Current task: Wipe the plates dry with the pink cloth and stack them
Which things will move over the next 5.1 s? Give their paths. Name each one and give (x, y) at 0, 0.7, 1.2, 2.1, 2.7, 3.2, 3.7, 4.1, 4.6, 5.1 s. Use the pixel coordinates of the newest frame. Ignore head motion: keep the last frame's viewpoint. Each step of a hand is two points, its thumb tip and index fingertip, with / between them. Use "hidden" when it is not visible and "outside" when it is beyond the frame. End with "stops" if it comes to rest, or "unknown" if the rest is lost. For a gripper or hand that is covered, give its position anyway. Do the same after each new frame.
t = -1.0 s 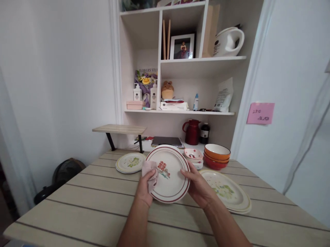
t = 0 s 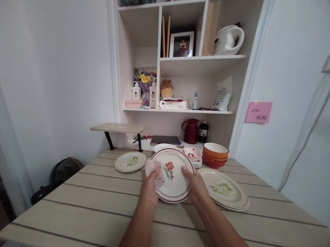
white plate with red rim and red motif: (172, 175) (167, 172) (176, 186) (173, 168) (171, 169) (170, 169) (171, 168) (171, 168) (167, 169) (174, 176)
pink cloth: (154, 172) (151, 174) (157, 178) (161, 177) (160, 177) (158, 176) (158, 175) (158, 176) (153, 174) (158, 175)
left hand: (161, 169)/(161, 167) (159, 174)/(158, 170) (163, 181)/(163, 176) (169, 174)/(168, 169) (167, 174)/(166, 168) (166, 173)/(166, 167) (166, 173)/(165, 166) (167, 173)/(165, 167) (161, 173)/(161, 169) (164, 175)/(163, 169)
right hand: (182, 167)/(181, 162) (179, 167)/(177, 160) (185, 172)/(182, 160) (184, 166)/(190, 158) (179, 168)/(176, 165) (181, 179)/(177, 166) (178, 172)/(178, 161) (178, 170)/(182, 160) (178, 173)/(175, 163) (182, 170)/(183, 160)

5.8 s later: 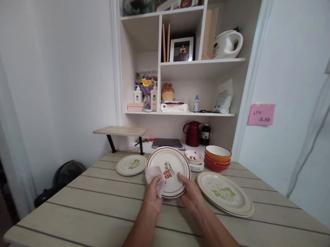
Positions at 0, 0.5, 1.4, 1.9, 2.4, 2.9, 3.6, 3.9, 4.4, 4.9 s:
white plate with red rim and red motif: (169, 172) (176, 185) (173, 171) (173, 179) (173, 185) (175, 174) (173, 178) (174, 182) (173, 179) (168, 172)
pink cloth: (155, 178) (156, 179) (159, 179) (153, 179) (156, 179) (162, 181) (155, 178) (155, 181) (155, 176) (154, 179)
left hand: (163, 176)/(163, 172) (162, 181)/(162, 177) (167, 177)/(169, 174) (159, 182)/(159, 179) (161, 180)/(162, 178) (170, 179)/(172, 176) (161, 180)/(159, 175) (161, 183)/(161, 177) (163, 178)/(163, 174) (162, 177)/(161, 174)
right hand: (176, 173)/(177, 166) (186, 172)/(184, 160) (184, 171)/(190, 162) (183, 175)/(180, 166) (182, 173)/(182, 162) (185, 170)/(191, 162) (186, 170)/(181, 163) (184, 174)/(178, 168) (184, 169)/(186, 162) (177, 171)/(181, 164)

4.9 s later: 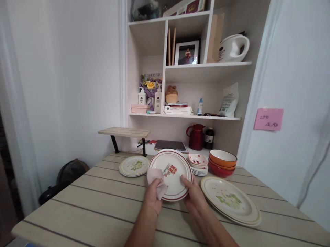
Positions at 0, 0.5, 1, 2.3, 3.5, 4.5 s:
white plate with red rim and red motif: (171, 175) (185, 202) (178, 200) (175, 184) (174, 177) (176, 186)
pink cloth: (157, 181) (163, 187) (160, 184) hidden (158, 181) hidden
left hand: (165, 180)/(164, 177) (166, 192)/(167, 188) (166, 185)/(167, 184) unknown
right hand: (181, 175)/(184, 168) (192, 178)/(187, 166) (186, 181)/(183, 174) (186, 174)/(184, 167) (186, 173)/(189, 165) (186, 179)/(186, 167)

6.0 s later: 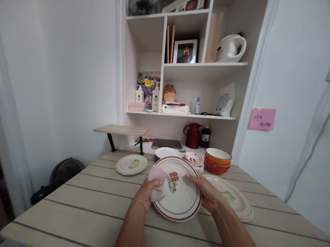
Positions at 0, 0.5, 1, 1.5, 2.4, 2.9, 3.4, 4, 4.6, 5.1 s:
white plate with red rim and red motif: (177, 188) (174, 180) (172, 172) (178, 187) (174, 179) (176, 172) (178, 188) (174, 189) (176, 177) (170, 176)
left hand: (163, 184)/(163, 180) (164, 178)/(166, 175) (167, 179)/(166, 174) (165, 188)/(165, 179) (162, 174)/(162, 171) (170, 177)/(171, 173) (165, 186)/(165, 176) (165, 181)/(164, 176) (167, 176)/(169, 174) (163, 179)/(160, 170)
right hand: (185, 176)/(181, 168) (184, 173)/(187, 164) (181, 172)/(185, 164) (190, 172)/(186, 161) (185, 172)/(188, 164) (186, 171)/(193, 163) (189, 172)/(187, 160) (183, 178)/(182, 166) (186, 173)/(192, 164) (182, 172)/(182, 163)

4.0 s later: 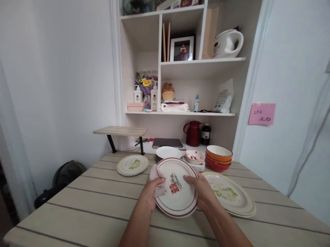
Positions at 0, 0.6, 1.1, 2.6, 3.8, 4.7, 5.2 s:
white plate with red rim and red motif: (175, 187) (176, 175) (171, 175) (177, 183) (180, 192) (176, 180) (173, 173)
left hand: (166, 180)/(165, 175) (168, 175)/(169, 173) (164, 178)/(161, 170) (163, 175)/(162, 171) (166, 188)/(165, 172) (164, 173)/(164, 172) (168, 178)/(167, 173)
right hand: (184, 177)/(183, 164) (187, 171)/(192, 162) (183, 170)/(182, 161) (186, 170)/(189, 162) (189, 175)/(183, 165) (187, 170)/(190, 163) (183, 172)/(185, 163)

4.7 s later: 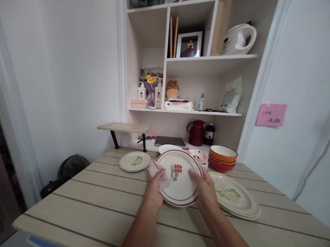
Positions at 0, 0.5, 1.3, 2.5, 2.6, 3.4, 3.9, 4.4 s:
white plate with red rim and red motif: (179, 178) (176, 171) (180, 187) (177, 173) (179, 175) (190, 187) (191, 194) (178, 193)
pink cloth: (159, 175) (162, 178) (161, 180) (163, 181) (166, 181) (174, 184) (175, 185) (161, 180)
left hand: (167, 171)/(166, 169) (171, 176)/(169, 171) (169, 182)/(168, 174) (174, 176)/(171, 171) (176, 178)/(172, 171) (184, 186)/(181, 177) (183, 190)/(182, 181) (168, 187)/(169, 181)
right hand: (191, 169)/(193, 161) (187, 170)/(189, 161) (187, 175)/(185, 167) (193, 166)/(198, 154) (188, 170)/(186, 159) (184, 173)/(181, 168) (192, 173)/(194, 158) (186, 180)/(183, 173)

